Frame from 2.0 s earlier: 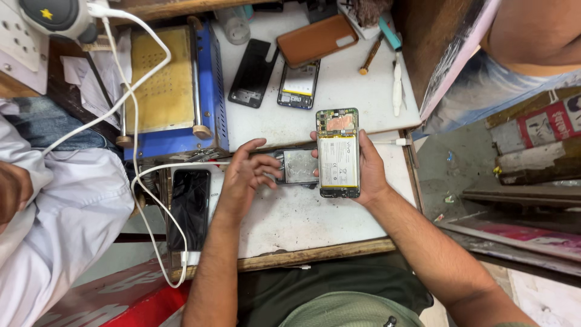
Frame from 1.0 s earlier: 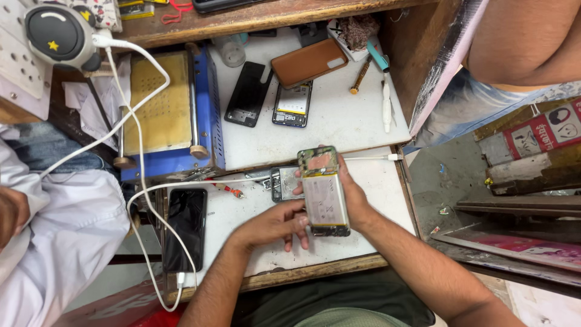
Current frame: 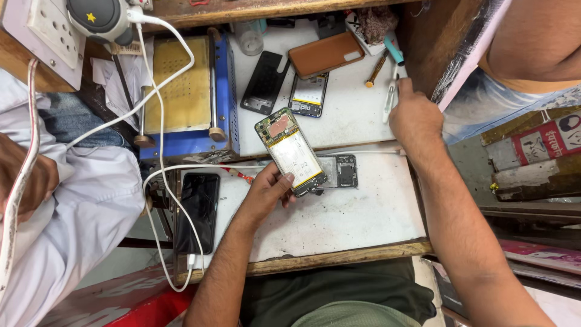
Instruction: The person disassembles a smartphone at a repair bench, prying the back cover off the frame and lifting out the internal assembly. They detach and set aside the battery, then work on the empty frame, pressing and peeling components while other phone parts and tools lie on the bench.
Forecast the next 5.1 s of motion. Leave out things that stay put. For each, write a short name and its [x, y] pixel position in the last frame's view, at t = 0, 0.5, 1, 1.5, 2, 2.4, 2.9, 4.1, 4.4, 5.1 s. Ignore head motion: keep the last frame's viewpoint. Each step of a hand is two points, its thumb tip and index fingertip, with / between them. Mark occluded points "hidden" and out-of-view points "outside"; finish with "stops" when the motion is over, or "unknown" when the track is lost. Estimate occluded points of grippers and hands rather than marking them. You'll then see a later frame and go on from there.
smartphone frame with circuit board: [290, 152] [294, 157] [316, 167] [338, 147] [342, 147] [341, 149] [340, 151] [330, 156] stops
silver battery with yellow edges: [295, 160] [299, 165] [319, 175] [336, 156] [339, 156] [338, 158] [339, 160] [330, 166] stops
metal tweezers: hidden [325, 152] [302, 205] [272, 178] [292, 193] [292, 176] [293, 178] [287, 184] [289, 184] [288, 166]
left hand: [291, 174]/[296, 172] [293, 183]/[301, 177] [304, 180]/[310, 183] [283, 174]/[295, 173] [306, 181]/[308, 178] [300, 173]/[308, 174] [295, 173]/[308, 178] [299, 177]/[302, 170] [297, 177]/[301, 169] [295, 169]/[306, 166]
right hand: [399, 107]/[403, 83] [324, 173]/[322, 145] [325, 160]/[307, 157] [355, 137]/[322, 134] [363, 140]/[325, 136] [365, 140]/[323, 137] [364, 137]/[321, 142] [352, 147]/[312, 148] stops

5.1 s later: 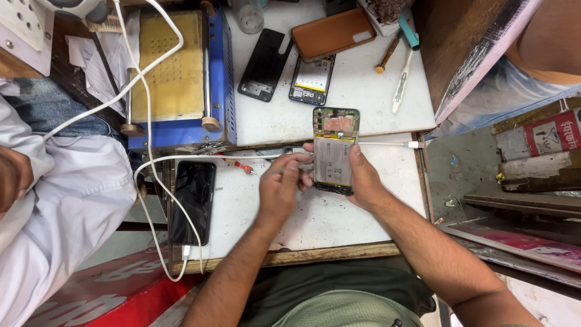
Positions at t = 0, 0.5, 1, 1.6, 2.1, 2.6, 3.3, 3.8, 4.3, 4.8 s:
smartphone frame with circuit board: [335, 151] [333, 154] [318, 168] [328, 175] [323, 179] [286, 164] [288, 166] [325, 175] [343, 163] [341, 166]
silver battery with yellow edges: [333, 162] [333, 165] [329, 171] [324, 178] [324, 176] [322, 180] [353, 117] [358, 114] stops
metal tweezers: [289, 158] [288, 167] [288, 226] [298, 207] hidden hidden hidden hidden [309, 195] [316, 192]
left hand: [295, 162]/[308, 158] [288, 163]/[306, 163] [302, 207]/[304, 199] [315, 203]/[315, 189] [310, 202]/[304, 186] [271, 178]/[280, 178] [265, 179]/[281, 183] [296, 186]/[311, 185] [301, 211]/[303, 191] [311, 207]/[311, 190]
right hand: [356, 143]/[318, 138] [357, 138]/[316, 147] [316, 183]/[329, 130] [334, 181]/[334, 140] [328, 174]/[331, 135] [329, 172]/[330, 126] [362, 136]/[366, 104] [357, 139]/[322, 123] [375, 134]/[344, 113] [370, 141]/[337, 122]

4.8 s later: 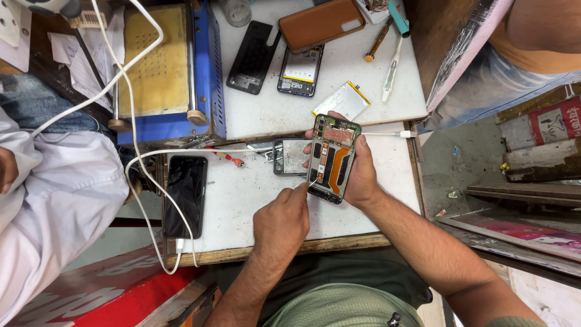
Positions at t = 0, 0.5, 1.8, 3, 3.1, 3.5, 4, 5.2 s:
smartphone frame with circuit board: [333, 158] [335, 158] [336, 158] [300, 139] [301, 138] [313, 152] [339, 145] [332, 151]
cracked phone screen with green backing: hidden hidden hidden [300, 139] [301, 138] [313, 152] [339, 145] [332, 151]
metal tweezers: [310, 184] hidden hidden [261, 181] [262, 180] [266, 183] hidden hidden
left hand: [305, 200]/[305, 183] [311, 199]/[312, 183] [316, 195]/[316, 188] [279, 178]/[289, 175] [279, 178]/[290, 174] [275, 183]/[293, 183] [280, 202]/[283, 187] [278, 197]/[281, 186]
right hand: [361, 131]/[329, 114] [363, 136]/[332, 116] [362, 134]/[335, 113] [322, 148]/[309, 138] [322, 147]/[308, 137] [324, 174]/[308, 133] [333, 170]/[335, 116] [326, 161]/[329, 125]

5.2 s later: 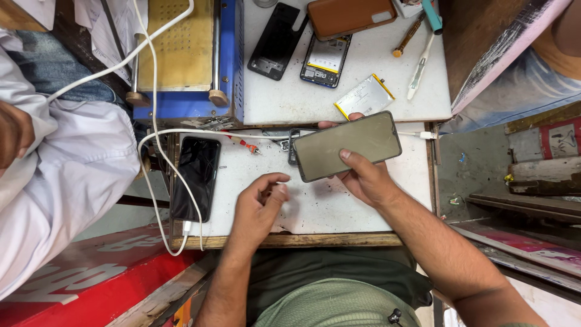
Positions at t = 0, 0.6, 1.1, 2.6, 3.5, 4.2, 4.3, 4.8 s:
smartphone frame with circuit board: [348, 146] [310, 186] [327, 170] [327, 165] [328, 164] [328, 172] [329, 171] [335, 161]
cracked phone screen with green backing: [348, 146] [312, 188] [327, 170] [327, 165] [328, 164] [328, 172] [329, 171] [335, 161]
small razor blade: [281, 188] hidden hidden [308, 133] hidden [309, 148] [308, 149] hidden
left hand: [288, 188]/[291, 177] [299, 179]/[296, 165] [253, 164]/[246, 153] [305, 143]/[302, 131] [310, 139]/[308, 127] [305, 152]/[307, 142] [304, 154]/[305, 144] [315, 158]/[311, 153]
right hand: [341, 156]/[347, 119] [326, 186]/[325, 141] [335, 148]/[330, 137] [339, 146]/[326, 130] [338, 148]/[328, 128] [350, 144]/[336, 134] [356, 139]/[340, 133] [365, 135]/[348, 124]

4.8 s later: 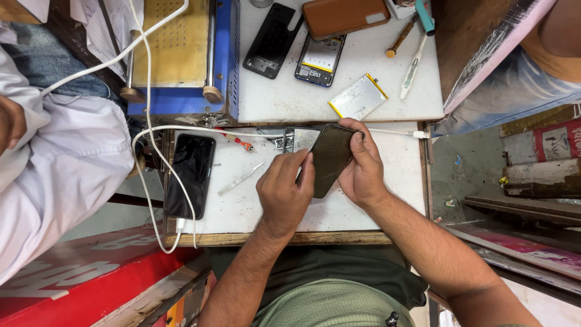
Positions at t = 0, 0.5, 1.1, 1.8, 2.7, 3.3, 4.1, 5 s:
smartphone frame with circuit board: [330, 160] [329, 159] [326, 157] [332, 161] [336, 165] [329, 172] [348, 174] [345, 156]
cracked phone screen with green backing: [330, 160] [329, 159] [326, 157] [332, 161] [337, 166] [330, 173] [349, 177] [351, 158]
small razor blade: hidden hidden [308, 140] hidden hidden [321, 168] hidden hidden
left hand: [310, 156]/[305, 150] [307, 149]/[303, 146] [304, 143]/[303, 139] [315, 155]/[313, 147] [317, 176]/[320, 164] [317, 174]/[316, 164] [332, 186]/[335, 174] [333, 178]/[340, 166]
right hand: [359, 134]/[343, 123] [356, 137]/[336, 123] [358, 136]/[338, 122] [361, 130]/[342, 126] [363, 133]/[352, 134] [361, 133]/[351, 136] [346, 174]/[347, 138] [347, 160]/[351, 135]

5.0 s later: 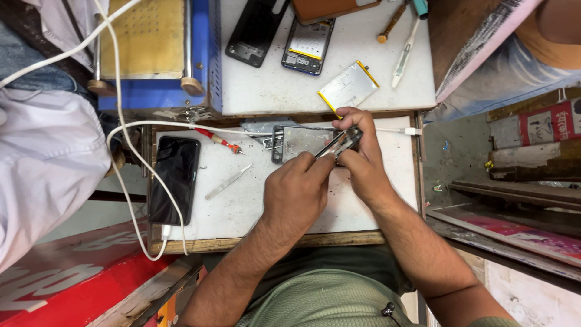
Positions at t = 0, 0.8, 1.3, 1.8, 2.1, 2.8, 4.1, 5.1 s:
smartphone frame with circuit board: [336, 148] [311, 149] [310, 157] [310, 160] [316, 157] [309, 161] [303, 162] [288, 157]
cracked phone screen with green backing: [342, 150] [325, 155] [313, 159] [311, 169] [317, 168] [313, 170] [315, 168] [325, 155]
left hand: [324, 171]/[330, 159] [291, 185]/[292, 180] [295, 192]/[291, 182] [291, 205]/[286, 207] [295, 205]/[285, 209] [255, 190]/[256, 175] [316, 184]/[299, 123] [286, 173]/[277, 117]
right hand: [338, 152]/[341, 126] [308, 158]/[298, 133] [317, 157]/[307, 123] [321, 155]/[312, 116] [321, 157]/[322, 110] [313, 163]/[317, 110] [327, 157]/[316, 124] [345, 121]/[329, 107]

